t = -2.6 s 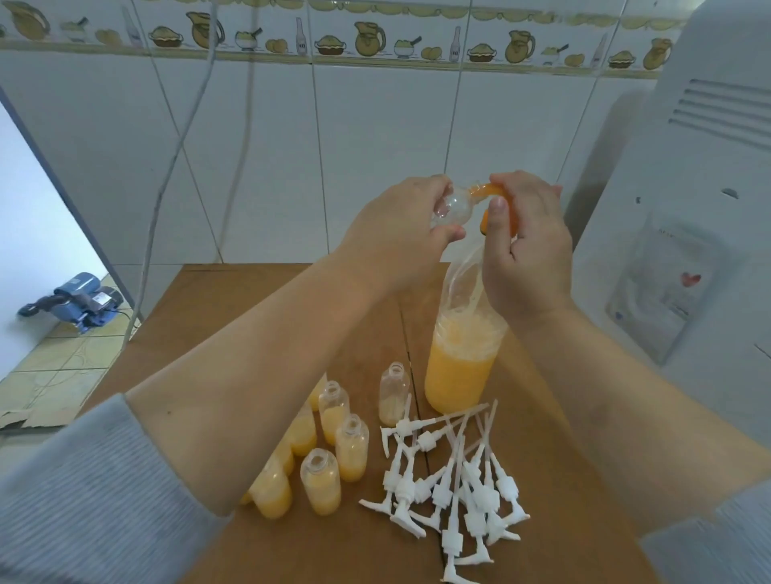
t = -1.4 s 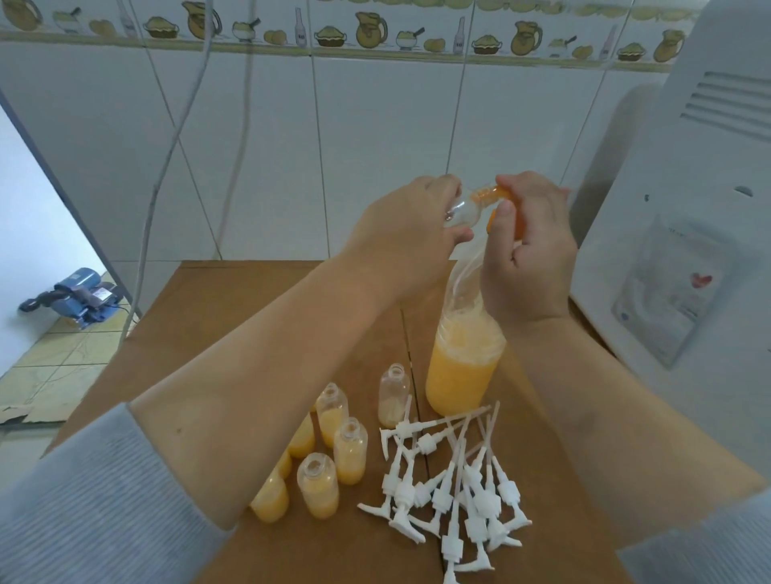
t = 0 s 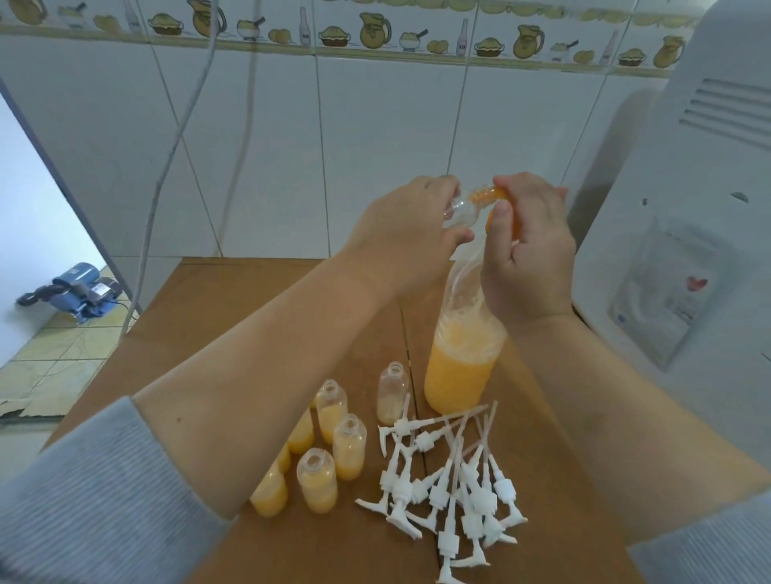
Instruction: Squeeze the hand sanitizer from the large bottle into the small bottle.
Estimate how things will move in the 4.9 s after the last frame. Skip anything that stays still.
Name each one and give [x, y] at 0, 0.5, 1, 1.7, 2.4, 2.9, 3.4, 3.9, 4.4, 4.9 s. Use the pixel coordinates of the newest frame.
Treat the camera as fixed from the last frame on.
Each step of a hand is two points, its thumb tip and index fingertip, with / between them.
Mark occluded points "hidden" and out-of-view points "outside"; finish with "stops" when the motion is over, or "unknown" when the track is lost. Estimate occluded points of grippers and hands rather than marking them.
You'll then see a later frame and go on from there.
small clear plastic bottle: [455, 214] [449, 225] [371, 325] [361, 368] stops
small clear plastic bottle: [392, 393] [392, 393] [392, 393] [392, 393] [400, 296] [431, 222] [462, 194] [467, 200] [464, 204] [462, 204]
left hand: [474, 223]/[459, 197] [474, 220]/[459, 195] [399, 308]/[379, 289] [379, 377]/[392, 328] [407, 295]/[391, 270] [452, 223]/[438, 202] [470, 212]/[462, 173] [477, 218]/[468, 179] [473, 221]/[468, 183] [473, 217]/[467, 186]
right hand: [510, 202]/[497, 183] [515, 199]/[496, 181] [540, 175]/[520, 152] [534, 176]/[518, 153] [531, 175]/[515, 154] [525, 178]/[512, 156] [524, 183]/[509, 162] [530, 189]/[513, 169] [520, 192]/[506, 172] [510, 191]/[502, 172]

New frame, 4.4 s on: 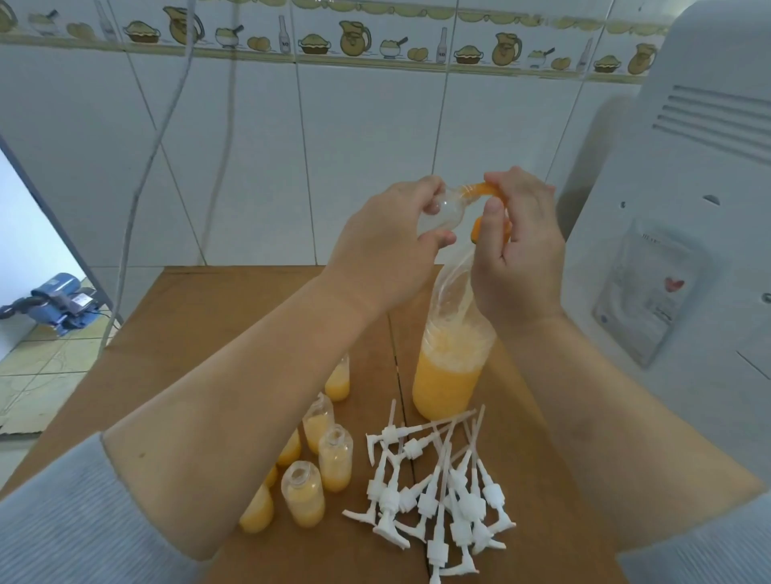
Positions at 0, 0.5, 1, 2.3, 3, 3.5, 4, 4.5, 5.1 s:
left hand: [453, 228]/[447, 191] [452, 225]/[446, 193] [455, 225]/[449, 198] [455, 221]/[446, 194] [458, 237]/[447, 213] [457, 231]/[446, 209] [453, 229]/[443, 204] [459, 222]/[450, 195] [464, 224]/[456, 195]
right hand: [498, 200]/[484, 180] [488, 199]/[480, 180] [496, 207]/[488, 184] [495, 189]/[482, 176] [498, 210]/[485, 196] [494, 201]/[480, 189] [491, 197]/[478, 182] [501, 189]/[483, 172] [510, 191]/[491, 176]

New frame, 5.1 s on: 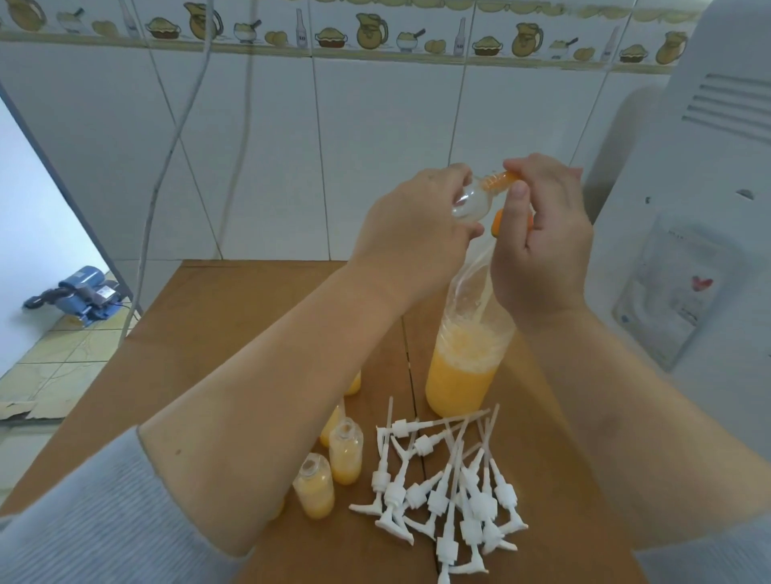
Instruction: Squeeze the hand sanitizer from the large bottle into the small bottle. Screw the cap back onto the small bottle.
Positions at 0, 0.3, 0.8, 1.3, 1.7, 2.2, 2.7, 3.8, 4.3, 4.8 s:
small clear plastic bottle: [469, 204] [455, 207] [389, 354] [386, 386] [330, 392] stops
small clear plastic bottle: [277, 508] [277, 508] [277, 508] [277, 508] [277, 508] [277, 508] [267, 485] [270, 512] [216, 510] [212, 467]
white pump cap with tube: [394, 494] [394, 494] [394, 494] [394, 494] [394, 494] [382, 501] [390, 473] [277, 439] [233, 413] [244, 358]
left hand: [480, 216]/[472, 186] [467, 222]/[457, 186] [413, 342]/[403, 323] [386, 365]/[396, 349] [357, 318]/[349, 280] [245, 533]/[217, 496] [288, 497]/[258, 471] [294, 540]/[264, 510] [236, 539]/[246, 457] [210, 507]/[258, 409]
right hand: [528, 181]/[509, 166] [514, 183]/[501, 160] [529, 399]/[529, 349] [490, 519]/[458, 502] [405, 514]/[379, 495] [404, 530]/[369, 506] [399, 476]/[372, 467] [269, 441]/[284, 418] [207, 430]/[243, 409] [256, 363]/[253, 344]

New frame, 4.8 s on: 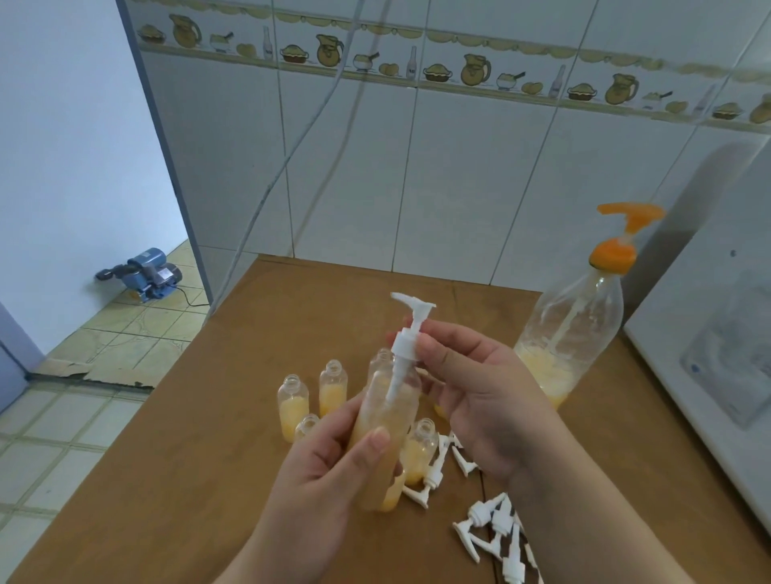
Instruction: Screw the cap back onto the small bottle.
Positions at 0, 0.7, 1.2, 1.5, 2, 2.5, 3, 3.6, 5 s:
small clear plastic bottle: [381, 431] [407, 415] [398, 424] [400, 420] [331, 493] [354, 487] [357, 494] stops
small clear plastic bottle: [306, 430] [306, 430] [306, 430] [306, 430] [306, 430] [306, 430] [314, 443] [325, 399] [411, 410]
white pump cap with tube: [407, 344] [430, 338] [428, 351] [432, 351] [315, 475] [352, 473] stops
white pump cap with tube: [481, 513] [481, 513] [481, 513] [481, 513] [481, 513] [477, 508] [472, 486] [540, 339] [438, 338]
left hand: [402, 459]/[401, 391] [422, 436]/[423, 389] [408, 452]/[408, 388] [412, 441]/[402, 381] [349, 515]/[341, 464] [367, 530]/[347, 454] [327, 476]/[313, 445] [354, 430]/[330, 382] [422, 412]/[407, 375]
right hand: [413, 350]/[402, 335] [450, 317]/[421, 312] [430, 347]/[409, 337] [427, 352]/[416, 334] [486, 465]/[468, 442] [485, 494]/[455, 481] [463, 514]/[455, 492] [547, 382]/[530, 330] [446, 334]/[437, 323]

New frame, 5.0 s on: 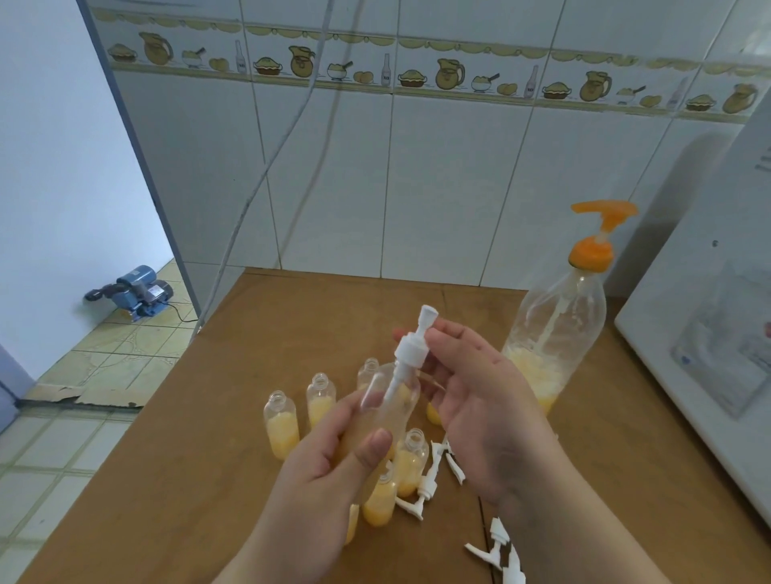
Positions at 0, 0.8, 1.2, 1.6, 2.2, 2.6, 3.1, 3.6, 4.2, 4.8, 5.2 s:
small clear plastic bottle: [378, 431] [421, 447] [420, 443] [416, 446] [419, 495] [400, 454] [265, 482] [307, 499] stops
small clear plastic bottle: [282, 424] [282, 424] [282, 424] [282, 424] [282, 424] [282, 424] [282, 424] [282, 424] [282, 424] [245, 419] [299, 403]
white pump cap with tube: [412, 350] [462, 376] [460, 371] [441, 361] [444, 390] [418, 375] [255, 440] [303, 477] [279, 470] stops
white pump cap with tube: [499, 531] [499, 531] [499, 531] [499, 531] [499, 531] [499, 531] [499, 531] [495, 534] [481, 525] [564, 442] [596, 368]
left hand: [401, 427]/[385, 389] [427, 444]/[430, 398] [420, 444]/[429, 397] [422, 460]/[425, 405] [430, 497]/[453, 453] [428, 486]/[404, 393] [282, 476]/[255, 441] [304, 537]/[305, 477] [285, 458]/[278, 417] [262, 414]/[248, 393] [333, 422]/[313, 362]
right hand: [421, 346]/[413, 334] [427, 360]/[432, 356] [433, 364]/[446, 357] [439, 357]/[414, 345] [430, 381]/[410, 367] [420, 393]/[401, 346] [557, 455]/[552, 431] outside/[478, 561] [488, 561]/[464, 533] [541, 467]/[567, 429] [649, 423]/[601, 348]

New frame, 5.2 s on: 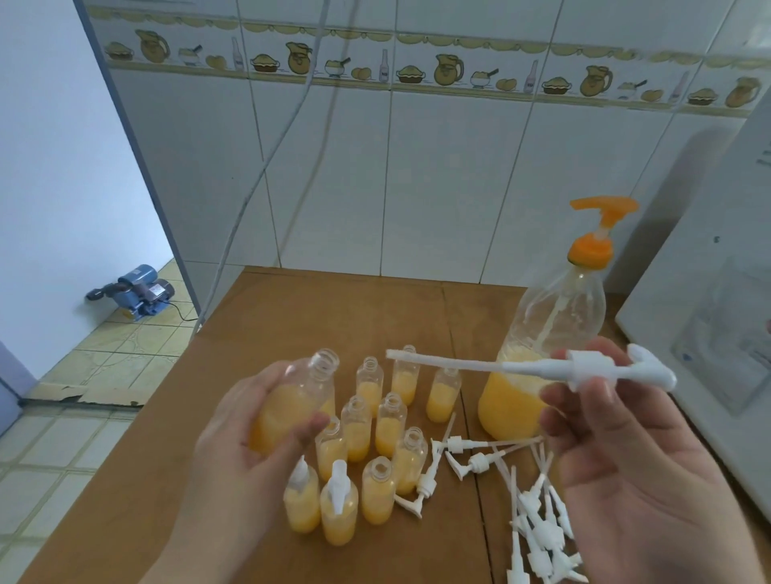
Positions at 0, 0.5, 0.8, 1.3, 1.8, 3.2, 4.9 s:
small clear plastic bottle: [293, 403] [336, 417] [391, 420] [403, 459] [406, 458] [412, 460] [265, 464]
white pump cap with tube: [588, 368] [557, 367] [506, 317] [435, 343] [442, 348] [448, 370] [257, 438]
left hand: [329, 422]/[308, 362] [399, 443]/[368, 376] [436, 440]/[409, 368] [432, 444]/[434, 376] [452, 471]/[446, 377] [451, 479]/[450, 398] [179, 451]/[187, 426]
right hand: [643, 423]/[597, 346] [589, 424]/[540, 343] [491, 341]/[486, 331] [430, 344]/[424, 331] [455, 335]/[453, 345] [460, 379]/[436, 350] outside

